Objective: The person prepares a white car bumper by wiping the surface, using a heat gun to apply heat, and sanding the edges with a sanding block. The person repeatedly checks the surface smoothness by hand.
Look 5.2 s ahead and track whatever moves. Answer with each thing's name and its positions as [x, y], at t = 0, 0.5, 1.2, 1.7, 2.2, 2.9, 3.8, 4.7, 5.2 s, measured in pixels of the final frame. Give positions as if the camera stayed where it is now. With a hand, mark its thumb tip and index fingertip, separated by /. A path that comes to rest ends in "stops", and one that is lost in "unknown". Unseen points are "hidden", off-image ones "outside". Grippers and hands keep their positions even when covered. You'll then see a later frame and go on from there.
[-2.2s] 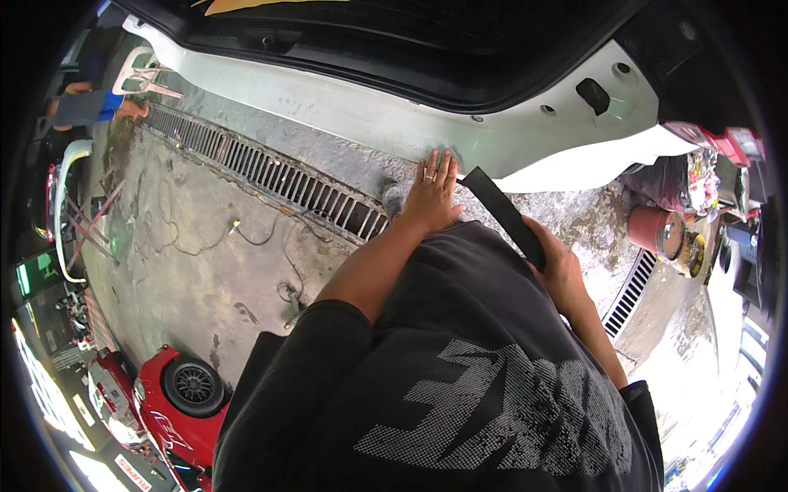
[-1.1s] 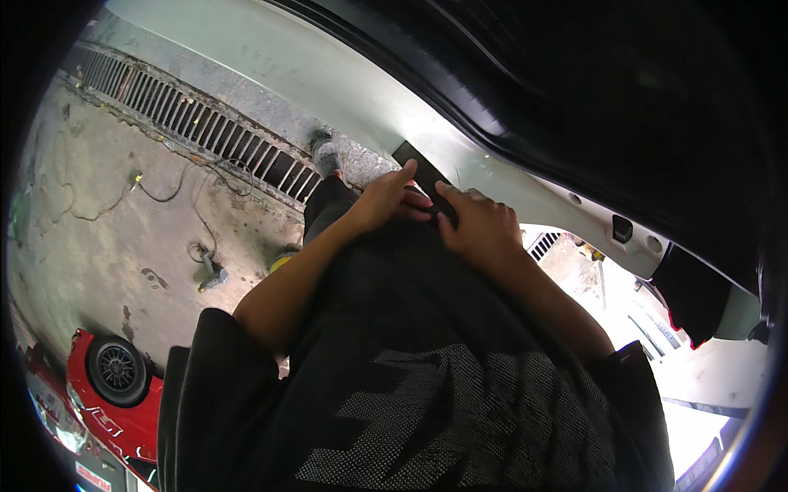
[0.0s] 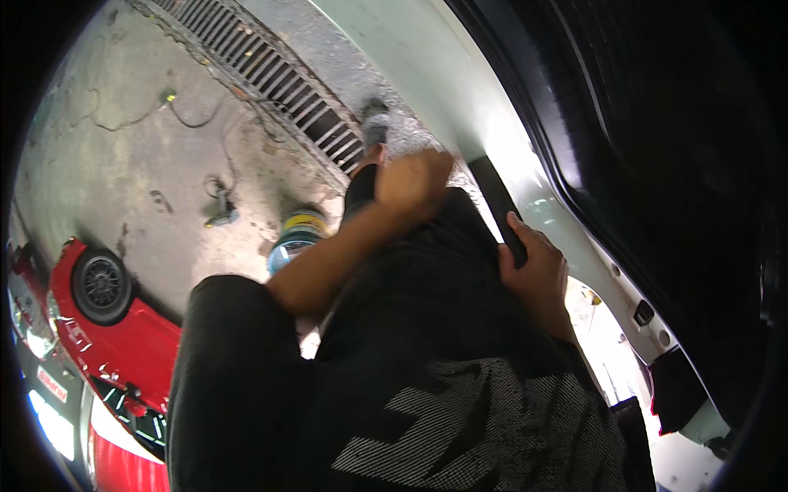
long dark brown sanding block: [500, 210] [547, 272] [546, 299] [551, 293] [545, 302] [484, 270] [417, 198] [415, 191] [410, 187]
left hand: [461, 168]/[450, 155] [487, 167]/[454, 138] [517, 207]/[479, 179] [488, 171]/[443, 142] [496, 187]/[464, 155] [436, 204]/[439, 206] [444, 195]/[435, 192] [448, 183]/[438, 188] [442, 177]/[431, 178]
right hand: [506, 248]/[512, 216] [545, 303]/[559, 281] [544, 329]/[557, 310] [549, 323]/[562, 304] [542, 330]/[555, 311] [464, 303]/[476, 274] [385, 219]/[387, 210] [380, 212]/[384, 201] [378, 215]/[383, 201]

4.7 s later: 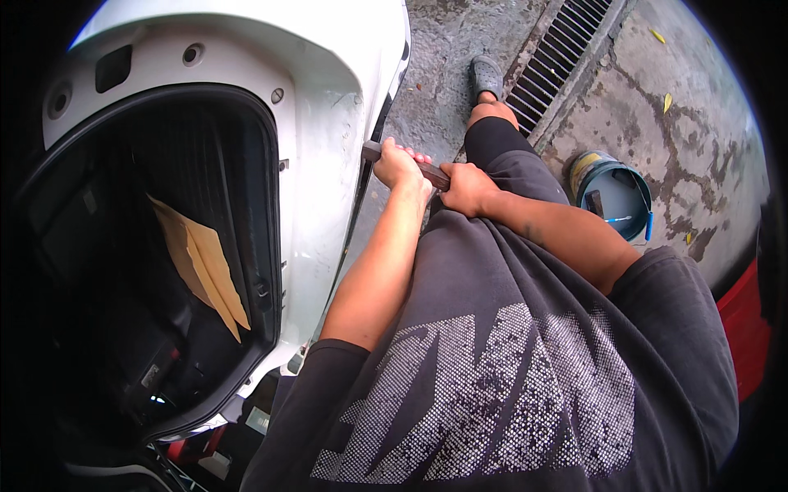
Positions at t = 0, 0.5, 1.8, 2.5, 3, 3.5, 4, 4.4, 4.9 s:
long dark brown sanding block: [415, 167] [413, 174] [410, 175] [409, 174] [417, 162] [409, 161] [414, 204] [401, 194] [401, 191]
left hand: [390, 139]/[397, 150] [391, 145]/[397, 155] [390, 150]/[394, 158] [389, 151]/[393, 158] [396, 134]/[401, 142] [392, 134]/[395, 140] [394, 179]/[402, 186] [381, 166]/[387, 173] [382, 168]/[385, 173]
right hand: [451, 193]/[446, 184] [453, 195]/[446, 184] [450, 196]/[441, 186] [446, 198]/[441, 187] [456, 186]/[446, 176] [447, 185]/[441, 176] [454, 217]/[447, 208] [437, 216]/[429, 206] [436, 214]/[431, 205]

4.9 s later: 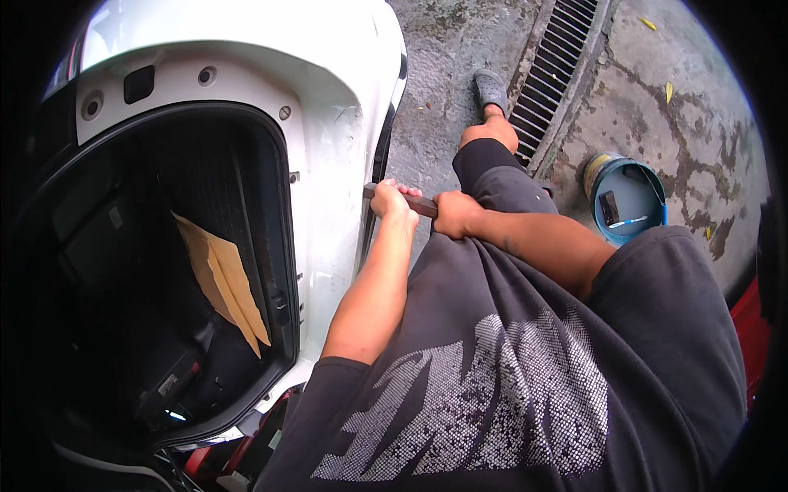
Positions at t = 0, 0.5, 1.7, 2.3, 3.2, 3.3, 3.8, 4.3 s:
long dark brown sanding block: [410, 202] [436, 191] [408, 219] [409, 214] [406, 216] [406, 218] [468, 198] [461, 198]
left hand: [391, 181]/[394, 185] [381, 228]/[349, 212] [394, 195]/[400, 205] [392, 192]/[399, 197] [390, 191]/[398, 202] [392, 199]/[399, 210] [353, 221]/[323, 206] [352, 218]/[323, 200]
right hand: [444, 222]/[440, 214] [467, 214]/[467, 208] [440, 239]/[438, 230] [444, 229]/[440, 222] [440, 236]/[437, 228] [439, 234]/[439, 225] [471, 226]/[481, 218] [471, 230]/[477, 218]

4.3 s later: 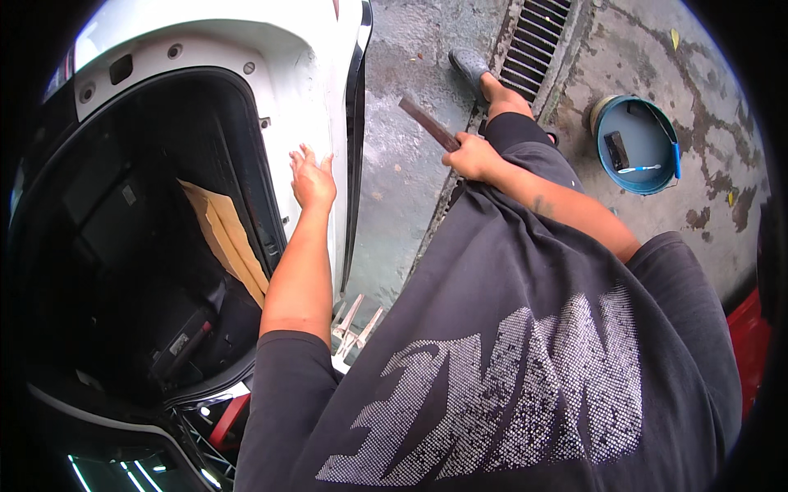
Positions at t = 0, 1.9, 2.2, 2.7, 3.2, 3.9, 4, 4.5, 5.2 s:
long dark brown sanding block: [435, 129] [531, 166] [518, 171] [447, 174] [368, 192] [356, 172] [357, 170] [359, 171] [429, 152]
left hand: [330, 160]/[301, 147] [331, 162]/[293, 152] [326, 165]/[291, 152] [316, 175]/[300, 155] [342, 170]/[374, 169] [355, 148]/[357, 157] [359, 150]/[358, 157] [352, 148]/[360, 159] [337, 177]/[305, 136]
right hand: [446, 159]/[457, 150] [538, 200]/[538, 193] [526, 203]/[524, 194] [457, 202]/[460, 188] [376, 214]/[381, 186] [360, 189]/[361, 169] [361, 187]/[361, 168] [367, 185]/[367, 164] [420, 174]/[436, 154]

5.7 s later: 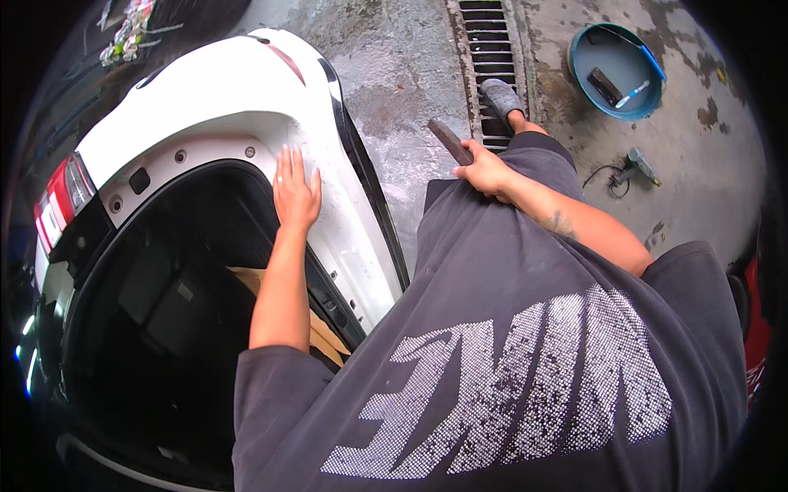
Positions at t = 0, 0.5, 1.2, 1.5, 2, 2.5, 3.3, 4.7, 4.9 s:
long dark brown sanding block: [453, 145] [474, 184] [482, 210] [489, 205] [497, 210] [500, 210] [501, 216] [469, 193] [478, 192]
left hand: [318, 173]/[297, 151] [370, 198]/[337, 179] [366, 192]/[333, 179] [366, 188]/[333, 180] [364, 189]/[333, 179] [361, 191]/[335, 181] [349, 156]/[306, 128] [402, 257]/[370, 245] [392, 233]/[357, 217]
right hand: [454, 173]/[463, 146] [471, 210]/[480, 183] [477, 236]/[488, 209] [484, 229]/[494, 203] [491, 236]/[503, 208] [493, 237]/[503, 212] [495, 243]/[503, 217] [467, 215]/[474, 186] [477, 217]/[484, 187]

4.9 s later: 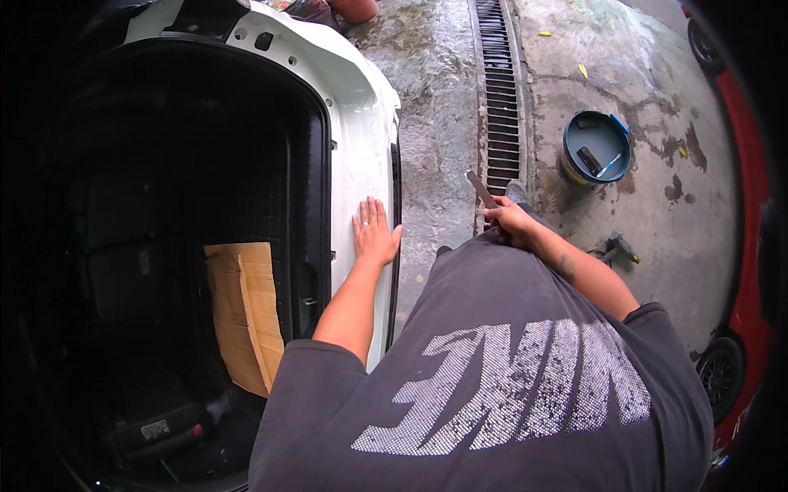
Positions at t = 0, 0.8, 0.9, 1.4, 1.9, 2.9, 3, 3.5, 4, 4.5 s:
long dark brown sanding block: [485, 196] [475, 192] [472, 192] [462, 206] [471, 209] [479, 207] [478, 207] [473, 198] [473, 173] [474, 169]
left hand: [400, 227]/[375, 200] [397, 235]/[377, 200] [392, 236]/[377, 200] [389, 241]/[378, 199] [398, 237]/[376, 197] [392, 245]/[359, 221] [393, 245]/[358, 221] [396, 227]/[362, 209] [335, 126]/[334, 101] [344, 133]/[348, 113]
right hand: [483, 212]/[489, 199] [474, 208]/[479, 196] [472, 208]/[477, 196] [461, 220]/[465, 211] [469, 223]/[473, 214] [476, 221]/[479, 214] [476, 221]/[479, 213] [472, 212]/[474, 204] [472, 181]/[475, 179] [472, 175]/[477, 177]

